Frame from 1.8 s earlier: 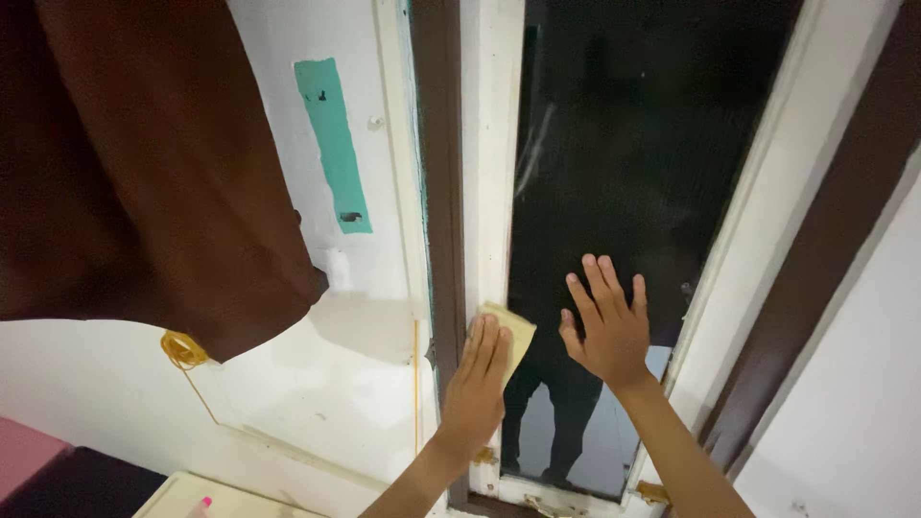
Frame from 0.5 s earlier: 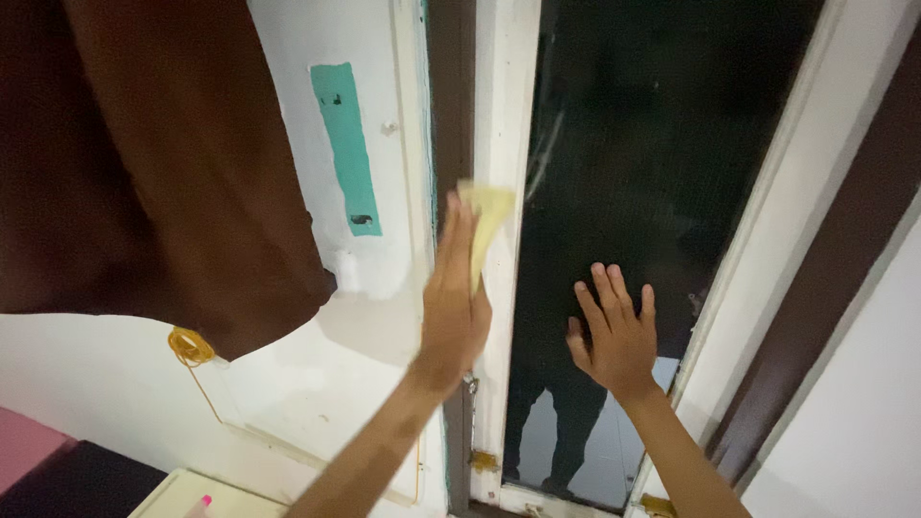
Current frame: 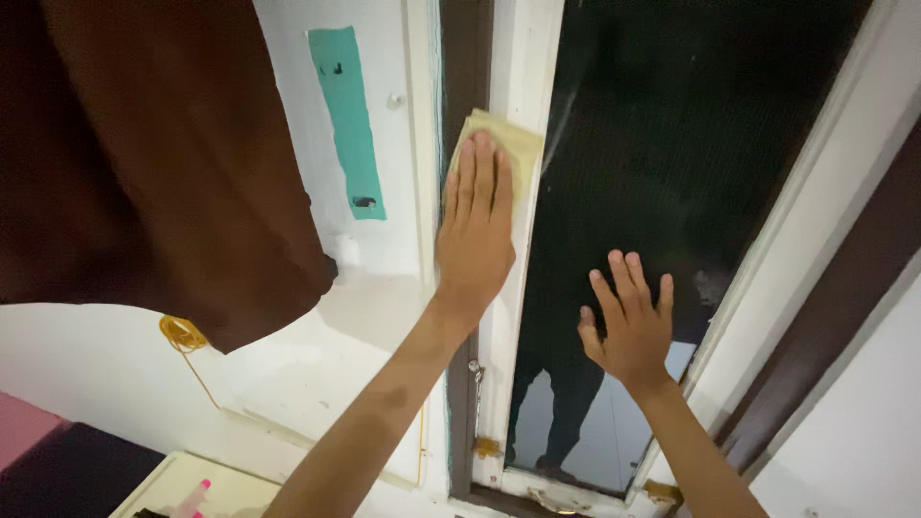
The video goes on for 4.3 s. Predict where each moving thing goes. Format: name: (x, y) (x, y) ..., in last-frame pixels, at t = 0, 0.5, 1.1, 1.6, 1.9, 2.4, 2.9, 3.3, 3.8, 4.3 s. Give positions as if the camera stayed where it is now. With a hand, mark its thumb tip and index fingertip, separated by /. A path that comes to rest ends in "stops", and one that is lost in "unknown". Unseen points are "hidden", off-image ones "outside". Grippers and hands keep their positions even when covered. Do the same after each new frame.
folded yellow cloth: (501, 165) (493, 309) (507, 260) (533, 267) (527, 327) (524, 342) (553, 367) (586, 329) (529, 354) (516, 433)
left hand: (486, 215)/(495, 153) (483, 349)/(492, 304) (489, 315)/(495, 250) (518, 307)/(529, 258) (510, 364)/(525, 317) (527, 368)/(530, 349) (548, 394)/(551, 365) (482, 402)/(473, 362) (473, 393)/(465, 363) (475, 390)/(466, 362)
right hand: (588, 305)/(596, 273) (589, 308)/(597, 273) (588, 310)/(597, 271) (588, 315)/(597, 279) (588, 312)/(597, 275) (528, 416)/(540, 350) (543, 393)/(562, 356) (589, 343)/(603, 312) (526, 381)/(519, 343) (524, 463)/(521, 425)

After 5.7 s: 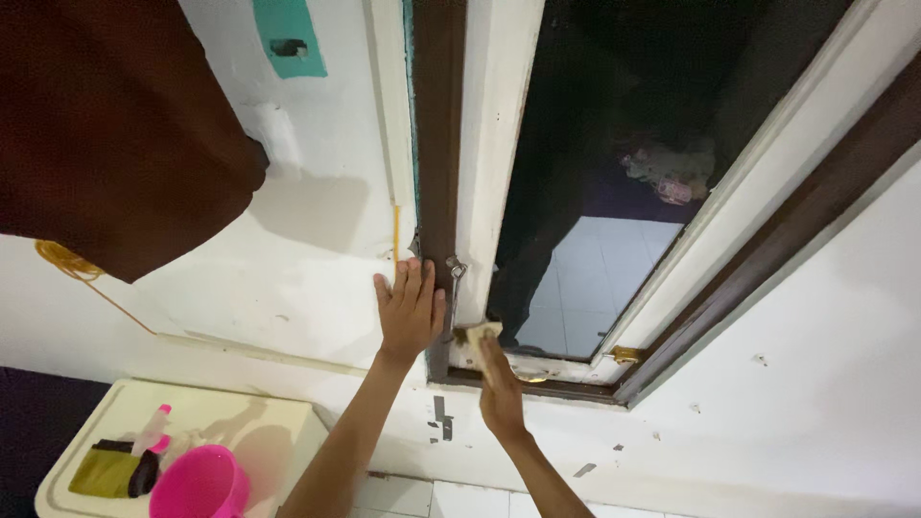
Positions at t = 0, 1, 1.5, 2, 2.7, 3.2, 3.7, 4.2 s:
folded yellow cloth: (482, 345) (481, 332) (541, 161) (484, 240) (480, 297) (475, 328) (521, 336) (485, 284)
right hand: (492, 378)/(485, 341) (486, 355)/(481, 322) (525, 205)/(531, 161) (480, 276)/(468, 238) (465, 325)/(467, 292) (471, 360)/(464, 326) (523, 355)/(530, 327) (479, 312)/(478, 279)

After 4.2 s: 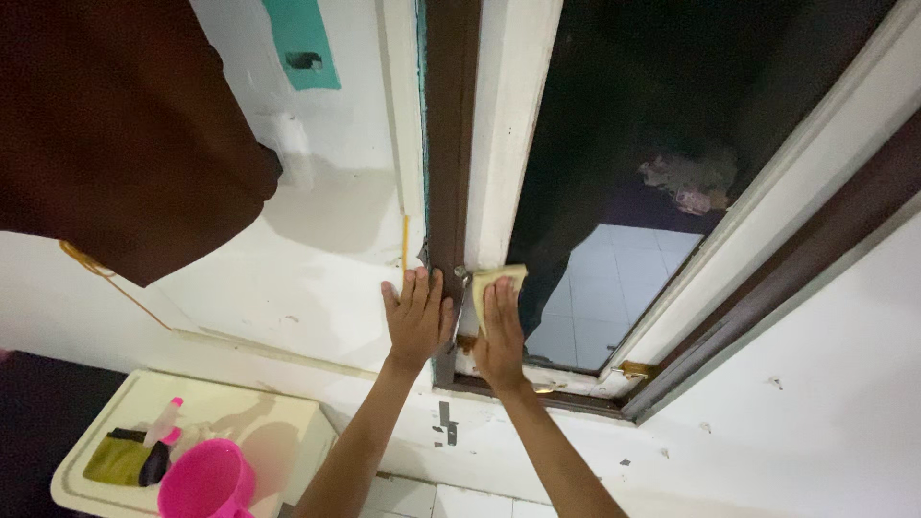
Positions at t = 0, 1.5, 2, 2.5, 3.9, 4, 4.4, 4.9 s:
folded yellow cloth: (497, 292) (503, 332) (507, 240) (524, 291) (502, 196) (500, 209) (493, 306) (498, 356)
right hand: (490, 320)/(490, 287) (509, 351)/(509, 318) (501, 273)/(497, 235) (532, 311)/(539, 277) (504, 241)/(494, 197) (495, 249)/(487, 206) (486, 333)/(488, 301) (505, 373)/(509, 342)

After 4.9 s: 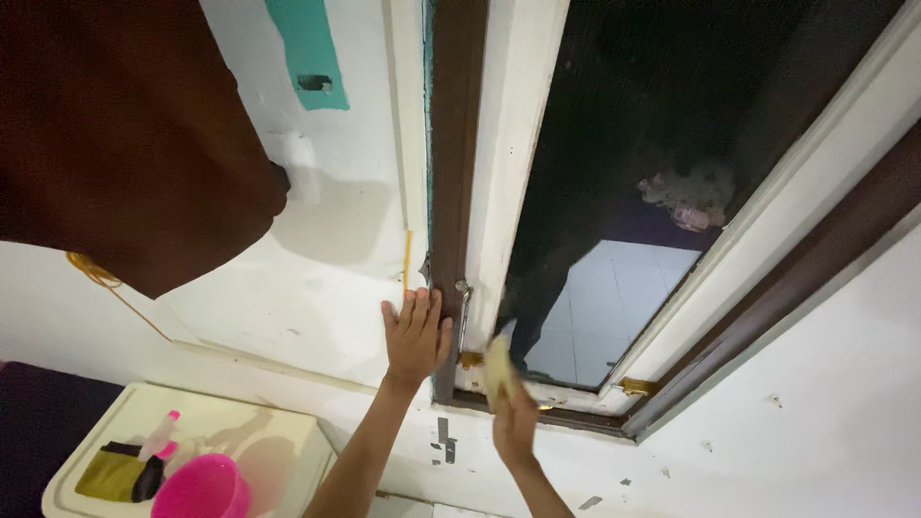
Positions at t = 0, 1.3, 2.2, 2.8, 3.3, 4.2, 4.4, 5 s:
folded yellow cloth: (498, 367) (494, 371) (508, 314) (458, 376) (457, 358) (460, 381) (453, 370) (468, 327)
metal window stay hook: (463, 318) (462, 319) (467, 344) (460, 332) (462, 329) (461, 338) (463, 327) (464, 358)
left hand: (447, 319)/(435, 290) (467, 338)/(454, 338) (468, 401)/(475, 391) (456, 407)/(467, 399) (458, 406)/(468, 406) stops
right hand: (504, 384)/(509, 352) (507, 403)/(499, 363) (518, 346)/(508, 298) (478, 407)/(456, 368) (479, 394)/(460, 345) (470, 412)/(460, 364) (465, 403)/(462, 348) (476, 354)/(474, 307)

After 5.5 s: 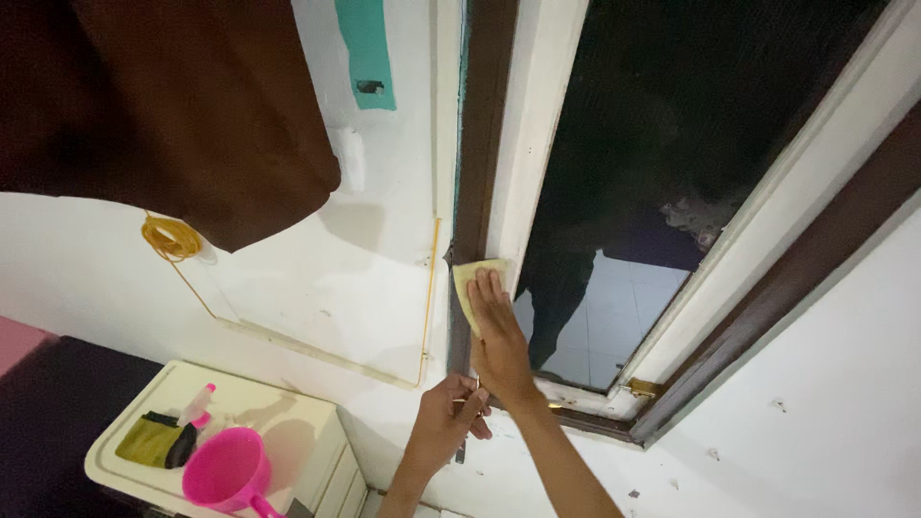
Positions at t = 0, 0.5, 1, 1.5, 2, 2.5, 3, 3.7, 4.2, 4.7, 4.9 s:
folded yellow cloth: (481, 292) (507, 314) (483, 289) (509, 308) (476, 297) (470, 341) (535, 295) (468, 360) (481, 297) (472, 347) (473, 326)
metal window stay hook: (479, 345) (482, 338) (482, 338) (482, 337) (484, 320) (486, 303) (479, 339) (479, 320) (481, 315) (483, 310) (482, 293)
right hand: (482, 319)/(471, 276) (516, 340)/(516, 306) (483, 325)/(473, 276) (516, 332)/(520, 292) (470, 330)/(462, 286) (474, 378)/(460, 336) (528, 325)/(543, 277) (479, 393)/(461, 354) (481, 336)/(474, 286) (483, 387)/(469, 336) (482, 361)/(474, 312)

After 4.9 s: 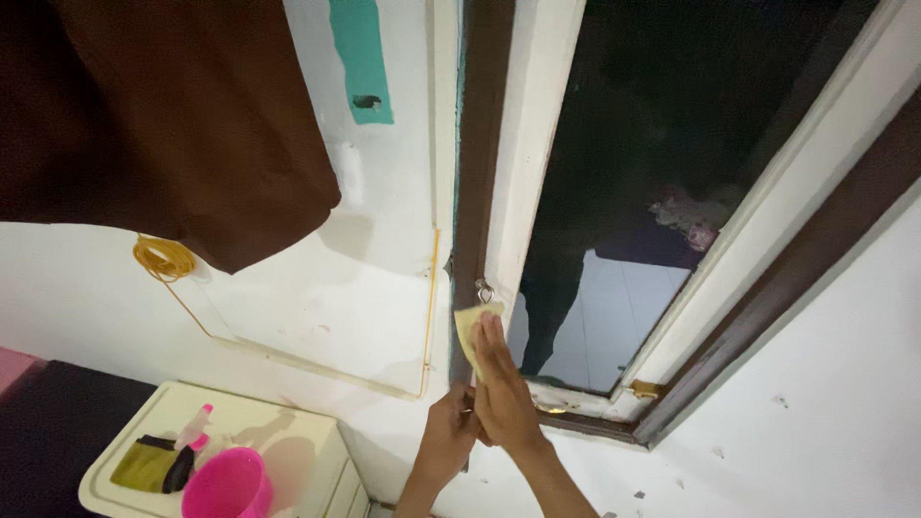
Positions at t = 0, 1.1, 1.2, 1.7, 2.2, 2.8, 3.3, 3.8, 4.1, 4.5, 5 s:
folded yellow cloth: (478, 334) (481, 323) (482, 328) (477, 359) (480, 333) (478, 347) (479, 321) (484, 319) (486, 330) (490, 346) (485, 341)
metal window stay hook: (485, 301) (483, 294) (483, 296) (486, 322) (483, 299) (485, 315) (477, 290) (484, 296) (484, 296) (484, 296) (501, 348)
left hand: (482, 409)/(485, 406) (481, 411)/(487, 406) (482, 409)/(489, 407) (481, 411)/(486, 407) (480, 411)/(487, 403) (480, 411)/(487, 408) (483, 411)/(489, 402) (474, 389)/(480, 358) (478, 335)/(492, 353) (477, 342)/(493, 348) (466, 337)/(478, 334)
right hand: (489, 369)/(479, 320) (483, 354)/(482, 307) (482, 360)/(481, 314) (484, 394)/(480, 344) (484, 360)/(482, 315) (490, 380)/(481, 330) (480, 362)/(468, 312) (490, 364)/(477, 312) (496, 380)/(481, 323) (491, 396)/(512, 347) (505, 394)/(515, 387)

